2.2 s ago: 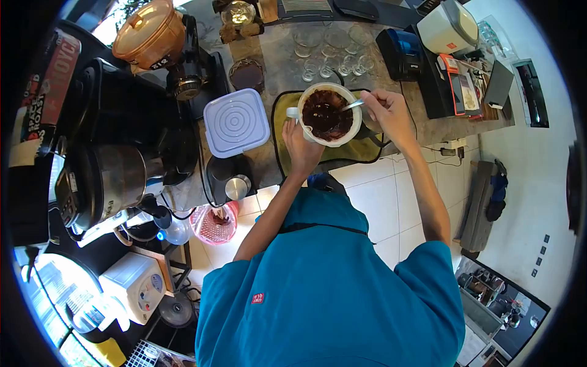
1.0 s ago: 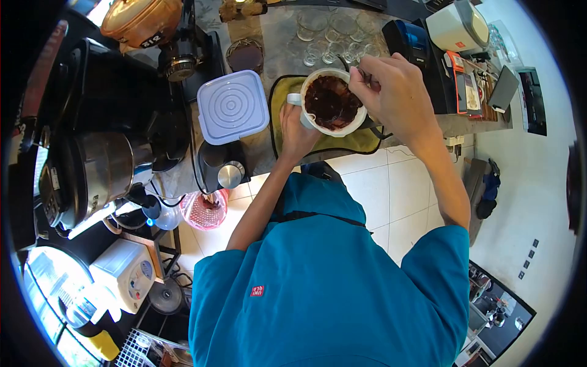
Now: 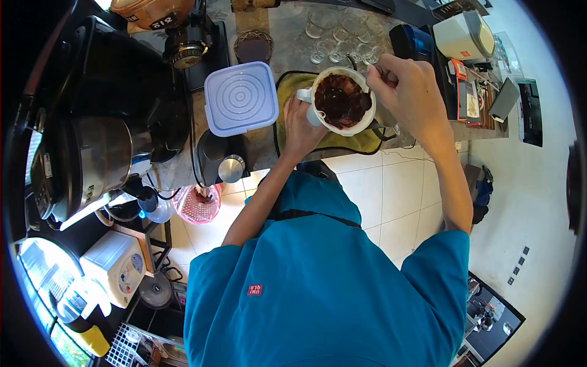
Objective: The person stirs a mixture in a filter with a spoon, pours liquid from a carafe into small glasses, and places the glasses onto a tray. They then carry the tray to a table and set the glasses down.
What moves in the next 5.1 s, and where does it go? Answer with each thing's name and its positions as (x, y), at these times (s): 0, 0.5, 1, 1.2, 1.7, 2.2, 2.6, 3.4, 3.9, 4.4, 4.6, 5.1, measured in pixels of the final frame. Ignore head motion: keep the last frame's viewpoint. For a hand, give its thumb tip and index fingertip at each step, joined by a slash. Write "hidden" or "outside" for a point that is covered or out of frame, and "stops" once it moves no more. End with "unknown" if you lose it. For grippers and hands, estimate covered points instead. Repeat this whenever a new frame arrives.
metal spoon: (363, 90) (369, 97) (375, 105) (362, 102) (367, 90) (370, 101) (361, 91) (357, 103) (372, 99) (367, 100) (366, 100) (385, 97)
left hand: (335, 121)/(324, 98) (334, 120)/(324, 98) (332, 121)/(323, 99) (332, 121)/(321, 98) (328, 120)/(321, 96) (328, 128)/(312, 96) (333, 125)/(319, 99) (324, 121)/(318, 102) (333, 123)/(328, 102) (335, 122)/(329, 98) (334, 121)/(327, 96) (329, 127)/(316, 80)
right hand: (368, 69)/(386, 76) (360, 79)/(368, 83) (399, 99)/(409, 92) (383, 99)/(393, 91) (390, 88)/(396, 81) (389, 106)/(392, 94) (375, 94)/(380, 89) (371, 111)/(378, 111) (382, 100)/(385, 102) (386, 93)/(379, 105) (394, 92)/(386, 107) (401, 97)/(401, 100)

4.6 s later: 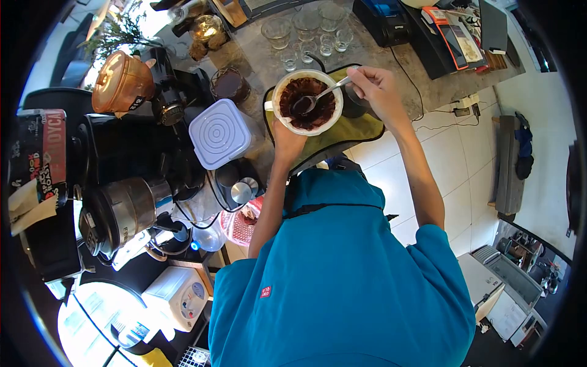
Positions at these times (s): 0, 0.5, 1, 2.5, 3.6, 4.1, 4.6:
metal spoon: (326, 92) (331, 82) (330, 89) (329, 97) (331, 97) (333, 89) (331, 102)
left hand: (316, 121)/(301, 100) (315, 127)/(285, 90) (262, 122)/(274, 94) (261, 94)/(285, 105) stops
right hand: (349, 71)/(350, 89) (344, 75)/(352, 76) (348, 71)/(351, 87) (343, 87)/(348, 96) (348, 82)/(349, 97) (367, 81)/(363, 89) (358, 107)/(356, 108)

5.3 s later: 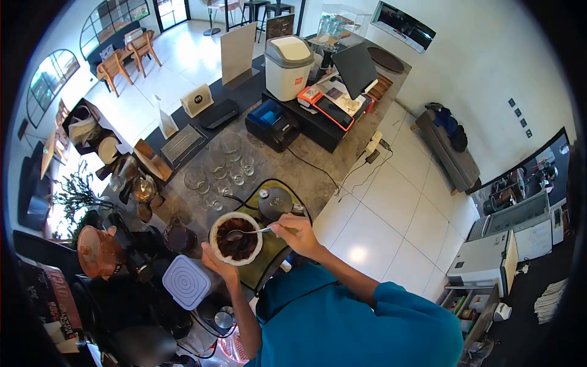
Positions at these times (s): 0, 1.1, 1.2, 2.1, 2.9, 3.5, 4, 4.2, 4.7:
metal spoon: (251, 232) (240, 221) (238, 216) (237, 214) (238, 213) (237, 213) (235, 214) (234, 214) (228, 207)
white coffee dripper with filter: (236, 239) (236, 239) (235, 237) (231, 235) (231, 236) (231, 235) (231, 234) (228, 233) (224, 228)
left hand: (202, 245)/(219, 248) (203, 248)/(219, 256) (204, 248)/(220, 254) (204, 249)/(207, 245) (206, 251)/(211, 247) (205, 250)/(212, 244) (202, 251)/(217, 247) (201, 251)/(219, 247) (192, 254)/(214, 247)
right hand: (275, 228)/(273, 227) (242, 198)/(252, 205) (241, 193)/(250, 199) (235, 203)/(244, 202) (235, 204)/(244, 202) (233, 200)/(242, 203) (233, 192)/(242, 195) (232, 192)/(240, 191) (227, 180)/(233, 184)

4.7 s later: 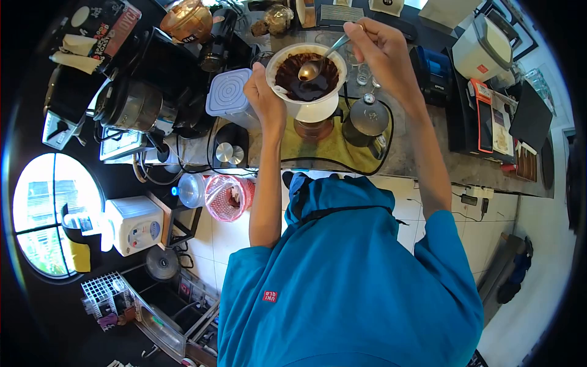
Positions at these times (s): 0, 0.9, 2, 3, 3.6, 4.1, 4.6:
metal spoon: (327, 54) (317, 41) (328, 74) (331, 81) (328, 77) (326, 87) (326, 79)
white coffee dripper with filter: (306, 76) (300, 72) (308, 92) (308, 98) stops
left hand: (256, 66)/(281, 82) (250, 62)/(269, 80) (267, 82)/(287, 96) (268, 86)/(284, 101) stops
right hand: (348, 29)/(351, 44) (342, 7)/(359, 32) (342, 58)/(350, 69) (338, 68)/(347, 73) (349, 57)/(353, 71) (344, 66)/(346, 82) (341, 62)/(350, 70)

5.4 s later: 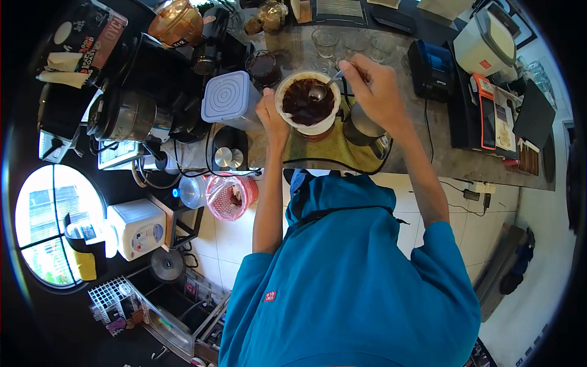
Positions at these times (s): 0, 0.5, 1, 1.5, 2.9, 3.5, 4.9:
right hand: (345, 66)/(354, 75) (346, 62)/(348, 80) (343, 76)/(348, 85) (352, 62)/(356, 78) (353, 66)/(353, 84) (348, 73)/(348, 88) (340, 74)/(348, 82)

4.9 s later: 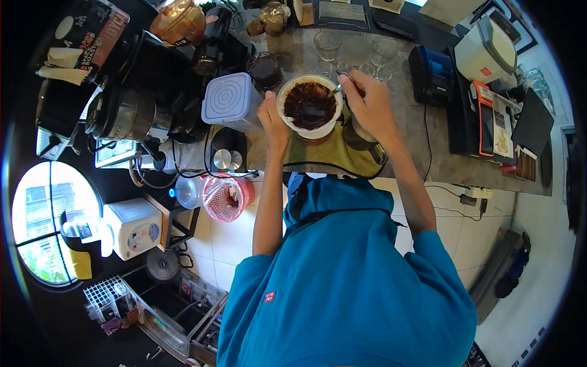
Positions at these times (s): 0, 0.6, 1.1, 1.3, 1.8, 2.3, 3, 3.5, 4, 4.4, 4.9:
white coffee dripper with filter: (309, 105) (310, 105) (310, 105) (310, 105) (311, 106) (311, 106) (312, 105) (306, 104) (299, 106) (275, 63) (248, 55)
glass carafe: (314, 140) (314, 140) (314, 140) (314, 140) (314, 140) (314, 140) (314, 140) (314, 140) (314, 140) (314, 140) (311, 124)
right hand: (344, 79)/(350, 87) (354, 73)/(358, 85) (354, 74)/(352, 91) (358, 70)/(357, 87) (350, 77)/(350, 92) (345, 84)/(356, 94) (343, 89)/(349, 102) (318, 137)/(292, 70) (321, 127)/(275, 86) (295, 77)/(252, 41) (268, 64)/(226, 37)

